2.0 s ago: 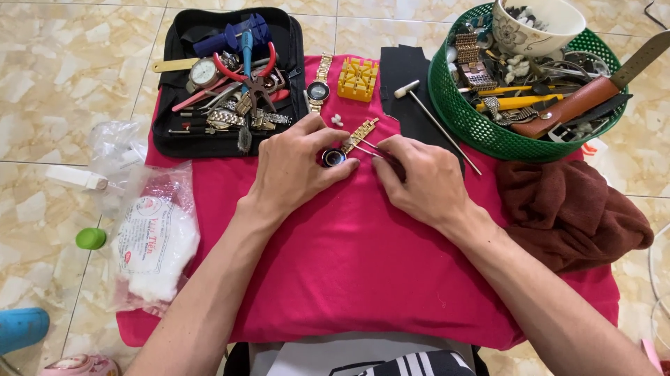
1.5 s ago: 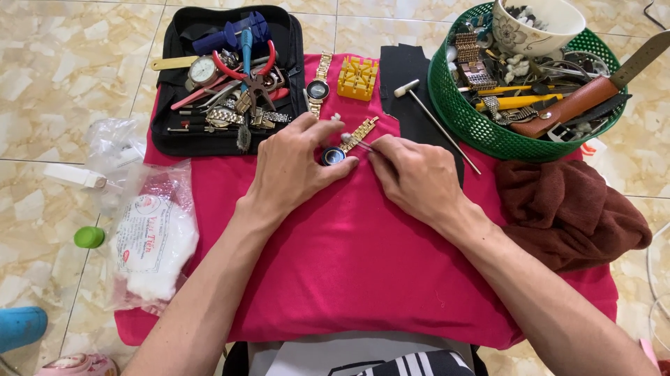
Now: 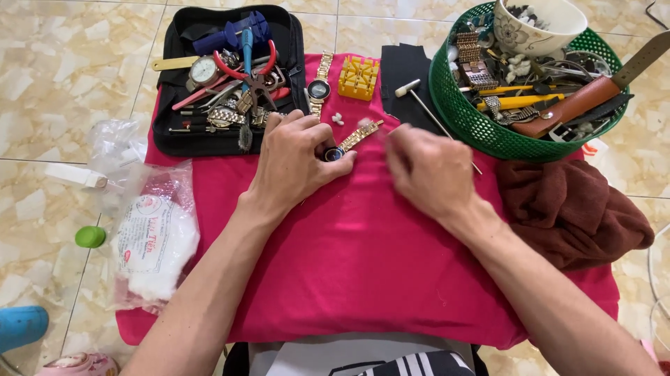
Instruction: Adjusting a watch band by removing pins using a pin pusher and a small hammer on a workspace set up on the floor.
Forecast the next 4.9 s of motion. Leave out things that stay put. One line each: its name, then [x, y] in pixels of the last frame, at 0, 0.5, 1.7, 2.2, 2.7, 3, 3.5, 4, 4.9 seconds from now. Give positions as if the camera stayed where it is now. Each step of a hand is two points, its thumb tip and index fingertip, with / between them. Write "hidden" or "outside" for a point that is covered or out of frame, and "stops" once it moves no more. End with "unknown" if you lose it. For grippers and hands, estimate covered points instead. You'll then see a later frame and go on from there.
metal tweezers with cotton wad: [384, 134] [381, 140] [387, 139] [371, 149] [380, 141] [368, 149] [392, 132] [365, 149] [394, 128]
left hand: [356, 156]/[329, 152] [358, 158]/[331, 152] [343, 127]/[335, 137] [347, 160]/[333, 141] [356, 159]/[333, 143] [355, 156]/[333, 144] [354, 153]/[328, 151] stops
right hand: [389, 146]/[394, 150] [385, 152]/[392, 155] [389, 148]/[392, 142] [376, 157]/[379, 155] [383, 150]/[387, 149] [374, 158]/[378, 158] [396, 142]/[401, 140] [373, 158]/[377, 158] [396, 137]/[402, 140]

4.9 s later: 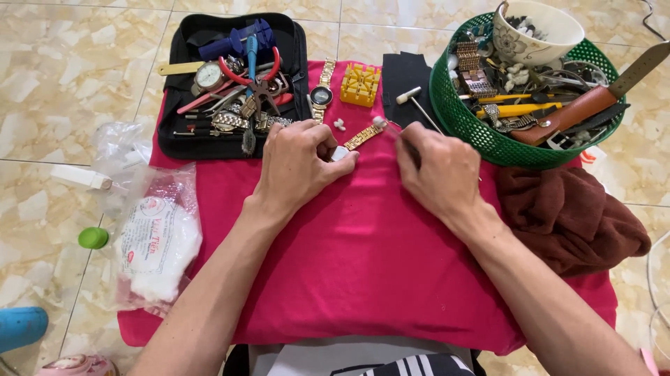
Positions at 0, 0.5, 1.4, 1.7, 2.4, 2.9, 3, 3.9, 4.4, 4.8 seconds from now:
metal tweezers with cotton wad: [396, 134] [375, 149] [390, 137] [403, 138] [395, 134] [377, 148] [398, 135] [381, 150] [400, 133] [405, 129]
left hand: [360, 157]/[332, 156] [358, 157]/[333, 155] [359, 157]/[334, 155] [358, 153]/[336, 154] [360, 154]/[338, 153] [360, 156]/[335, 155] [360, 159]/[334, 155] [357, 168]/[333, 140] [362, 160]/[347, 142] [352, 169]/[351, 152]
right hand: [397, 142]/[404, 145] [381, 158]/[388, 161] [394, 150]/[403, 153] [403, 147]/[411, 147] [399, 145]/[405, 146] [383, 159]/[390, 162] [400, 143]/[407, 147] [387, 159]/[393, 157] [404, 142]/[407, 138] [407, 138]/[410, 133]

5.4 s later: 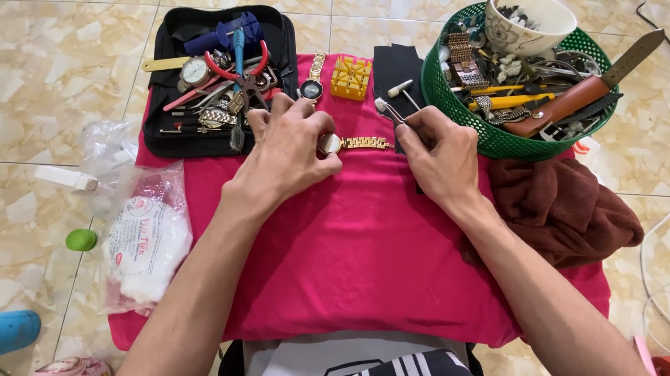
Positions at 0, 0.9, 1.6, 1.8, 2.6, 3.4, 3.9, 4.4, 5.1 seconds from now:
gold wristwatch with link band: [332, 144] [360, 161] [336, 152] [336, 167] [336, 167] [336, 167] [336, 167] [341, 150] [339, 148]
metal tweezers with cotton wad: [398, 118] [397, 117] [389, 128] [392, 127] [391, 127] [390, 128] [389, 127] [385, 129] [382, 138]
small clump of white cotton bits: [329, 118] [329, 118] [329, 118] [356, 123] [353, 77] stops
left hand: [334, 159]/[329, 137] [350, 168]/[370, 163] [344, 158]/[323, 129] [361, 128]/[355, 111] [355, 76]/[349, 68] [352, 96]/[350, 86] [347, 130]/[329, 119] [356, 154]/[337, 140] [357, 153]/[337, 147]
right hand: [403, 129]/[403, 124] [400, 130]/[402, 125] [396, 137]/[395, 131] [397, 135]/[396, 131] [395, 136]/[398, 143] [394, 137]/[397, 142] [395, 137]/[394, 132] [393, 140]/[391, 134] [385, 145]/[388, 145]

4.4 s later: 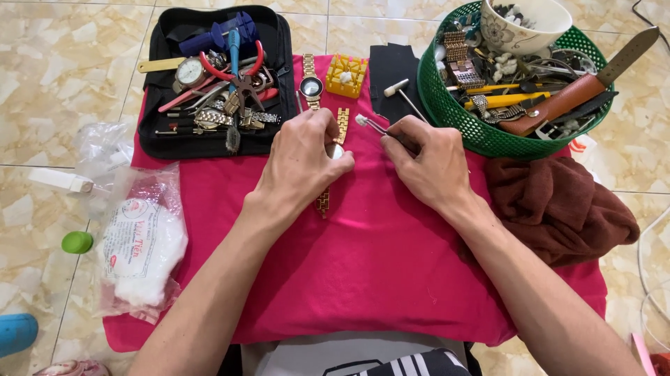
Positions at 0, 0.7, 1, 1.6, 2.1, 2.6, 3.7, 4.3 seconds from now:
metal tweezers with cotton wad: [381, 129] [378, 139] [370, 143] [369, 141] [376, 134] [384, 130] [364, 145] [380, 130]
right hand: [389, 140]/[387, 134] [381, 145]/[384, 145] [377, 152]/[381, 156] [377, 149]/[379, 155] [386, 143]/[390, 144] [387, 140]/[392, 139] [373, 151]/[374, 154] [384, 141]/[386, 137]

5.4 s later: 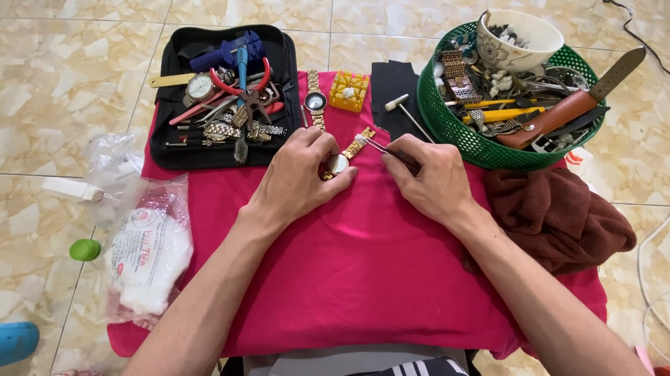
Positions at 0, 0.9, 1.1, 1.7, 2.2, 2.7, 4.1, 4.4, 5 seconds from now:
metal tweezers with cotton wad: [383, 149] [372, 154] [384, 144] [386, 141] [371, 155] [388, 139] [380, 147] [369, 156] [367, 149]
right hand: [386, 155]/[386, 152] [377, 162]/[377, 157] [389, 152]/[390, 149] [391, 150]/[392, 146] [377, 164]/[376, 161] [393, 149]/[394, 145] [385, 151]/[383, 150] [377, 165]/[377, 162] [379, 158]/[376, 157]

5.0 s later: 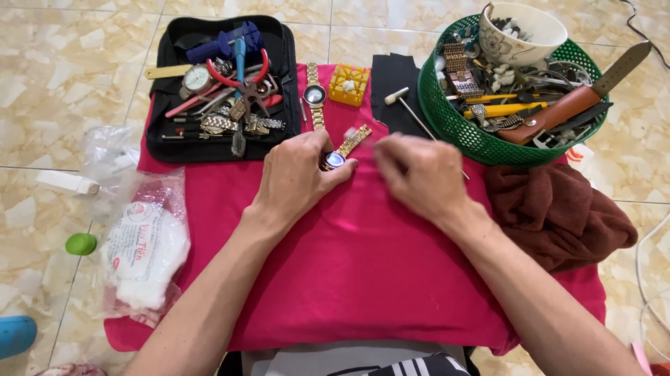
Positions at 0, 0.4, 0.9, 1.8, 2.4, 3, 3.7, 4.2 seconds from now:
metal tweezers with cotton wad: [367, 144] [360, 158] [370, 151] [367, 154] [360, 158] [378, 143] [378, 138] [369, 142]
left hand: [356, 163]/[326, 157] [357, 162]/[327, 158] [360, 162]/[345, 142] [358, 162]/[341, 143] [353, 161]/[329, 154] [352, 159]/[330, 156] [350, 162]/[334, 146] [349, 160]/[329, 149]
right hand: [380, 153]/[377, 152] [366, 165]/[364, 162] [374, 157]/[374, 154] [368, 161]/[371, 153] [366, 165]/[364, 161] [382, 150]/[384, 148] [380, 151]/[387, 150] [376, 153]/[382, 155]

